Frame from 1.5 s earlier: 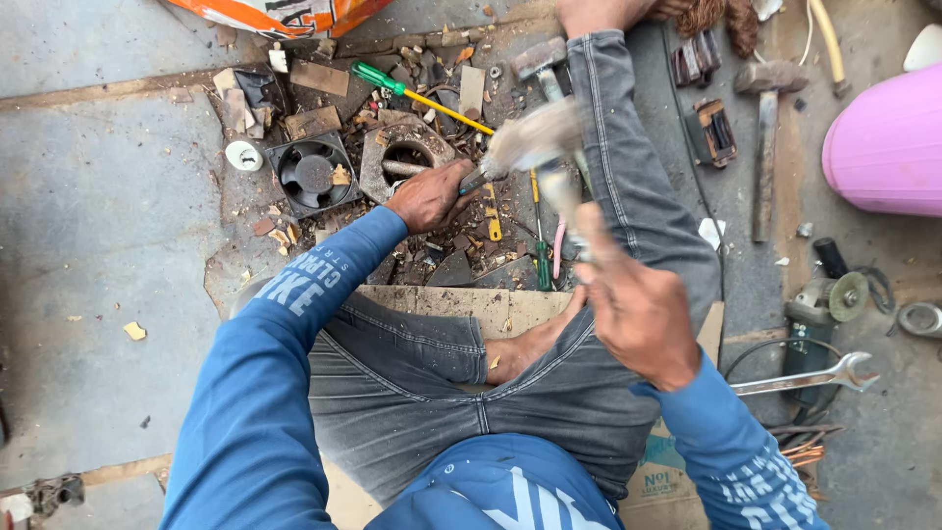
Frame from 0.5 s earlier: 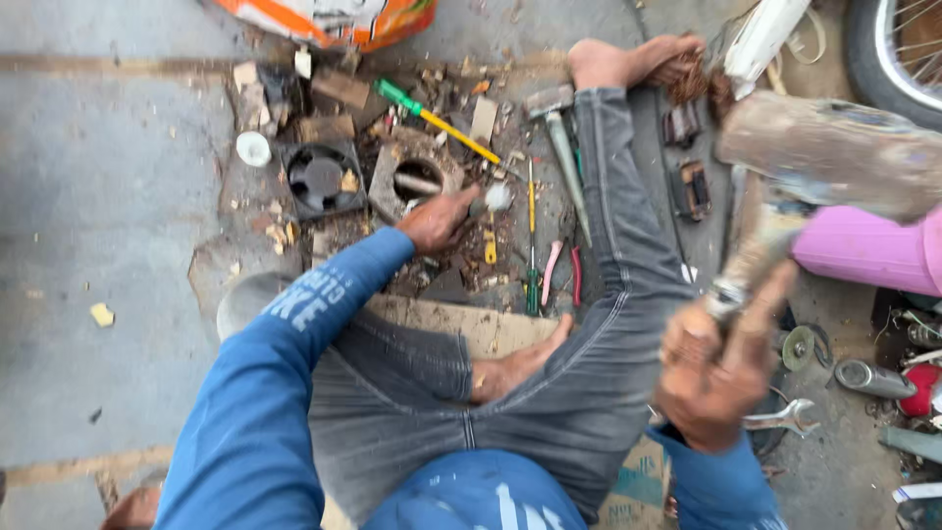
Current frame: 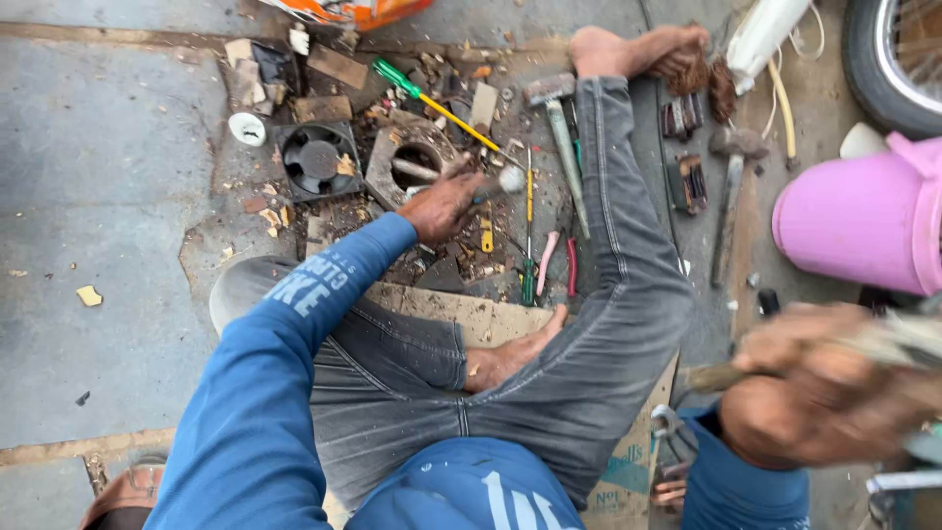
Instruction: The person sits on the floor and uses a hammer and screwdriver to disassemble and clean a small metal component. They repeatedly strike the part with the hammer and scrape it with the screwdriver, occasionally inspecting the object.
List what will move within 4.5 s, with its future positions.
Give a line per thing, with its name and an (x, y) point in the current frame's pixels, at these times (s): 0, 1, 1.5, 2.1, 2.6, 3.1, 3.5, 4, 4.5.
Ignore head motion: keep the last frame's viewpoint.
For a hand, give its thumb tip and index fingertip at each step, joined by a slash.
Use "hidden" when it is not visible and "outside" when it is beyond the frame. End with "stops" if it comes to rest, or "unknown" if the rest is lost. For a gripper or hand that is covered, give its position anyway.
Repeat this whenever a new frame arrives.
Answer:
small sledge hammer with pale handle: (876, 346) (527, 267) (517, 268) (510, 275) stops
steel chisel with blue mark: (487, 188) (392, 126) (491, 251) (511, 273) (517, 199) (481, 168) (469, 171) (481, 169) (483, 183)
left hand: (488, 206)/(504, 179) (438, 153)/(431, 144) (470, 275)/(463, 257) (492, 295)/(485, 276) (425, 213)/(415, 165) (412, 215)/(397, 170) (406, 211)/(402, 166) (404, 196)/(413, 155) (401, 189)/(413, 157)
right hand: (767, 363)/(771, 328) (512, 287)/(530, 257) (514, 280)/(511, 271) (518, 266)/(521, 257) (519, 200)/(528, 193) (474, 168)/(490, 161) (463, 173)/(479, 167) (477, 168)/(498, 163) (476, 183)/(496, 180)

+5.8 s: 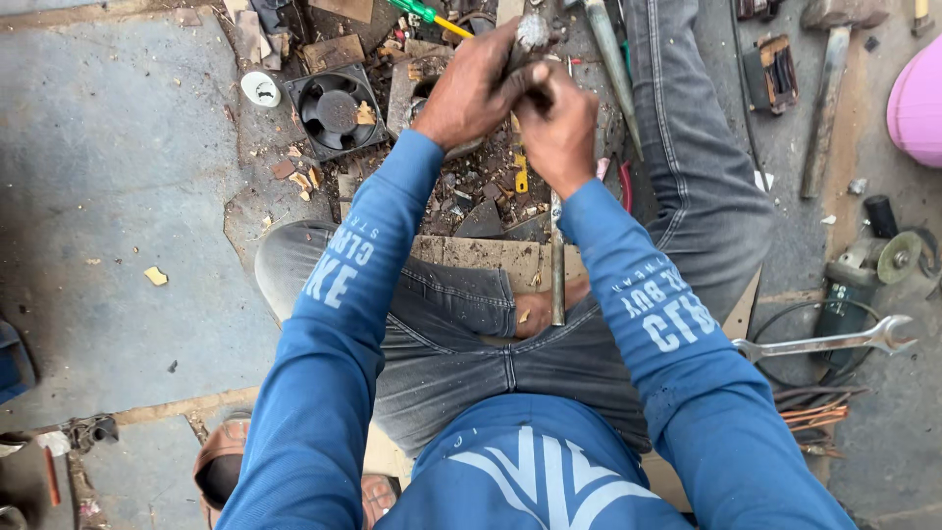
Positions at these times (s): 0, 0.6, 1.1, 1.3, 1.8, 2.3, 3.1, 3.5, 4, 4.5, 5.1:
small sledge hammer with pale handle: (556, 224) (571, 209) (809, 64) (621, 127) (598, 126) (917, 218) (621, 163) (814, 174) (570, 219) (566, 231) (564, 235)
steel chisel with blue mark: (518, 62) (535, 67) (529, 72) (519, 77) (517, 80) (520, 76) (510, 119) (444, 32) (389, 48) (384, 97) (444, 73)
left hand: (544, 72)/(535, 20) (579, 56)/(551, 74) (548, 66)/(549, 50) (536, 76)/(535, 39) (529, 73)/(535, 42) (530, 81)/(525, 48) (521, 133)/(528, 89) (471, 28)/(474, 32) (426, 31)/(404, 62) (430, 119)/(437, 89) (492, 81)/(474, 79)
right hand: (516, 92)/(523, 80) (559, 230)/(555, 236) (741, 202)/(704, 189) (630, 212)/(633, 220) (591, 223)/(602, 215) (835, 212)/(818, 179) (634, 249)/(630, 258) (761, 252)/(716, 257) (569, 259)/(568, 268) (554, 255)/(557, 264) (550, 256)/(554, 266)

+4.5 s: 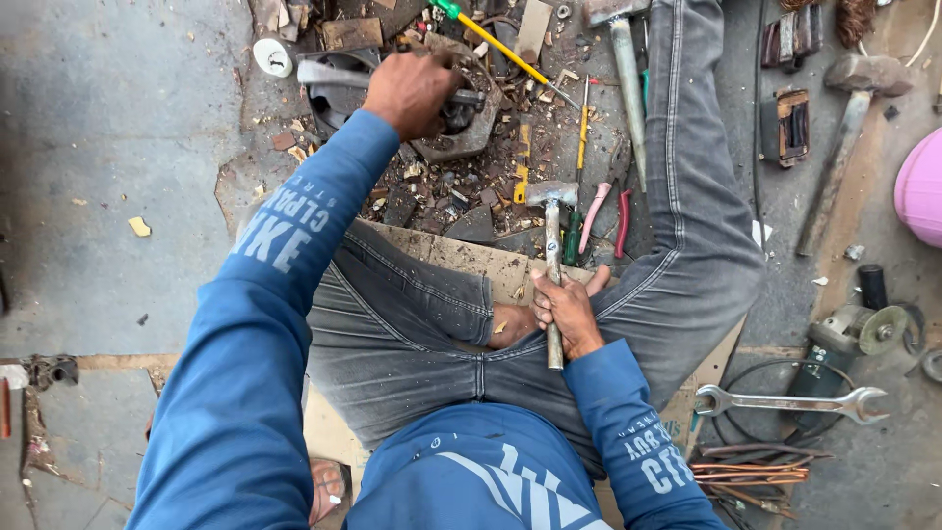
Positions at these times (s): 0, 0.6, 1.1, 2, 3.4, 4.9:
small sledge hammer with pale handle: (552, 249) (550, 253) (553, 258) (664, 305) (559, 228) (571, 228)
steel chisel with blue mark: (391, 85) (447, 72) (466, 88) (535, 198) (396, 93) (522, 27)
left hand: (435, 115)/(446, 86) (494, 88)/(477, 83) (512, 74)/(502, 86) (563, 177)/(546, 181) (444, 127)/(433, 92) (565, 10)/(538, 52)
right hand: (535, 271)/(538, 281) (532, 272)/(535, 282) (531, 276)/(538, 287) (656, 360)/(625, 339) (558, 233)/(544, 252) (571, 231)/(554, 250)

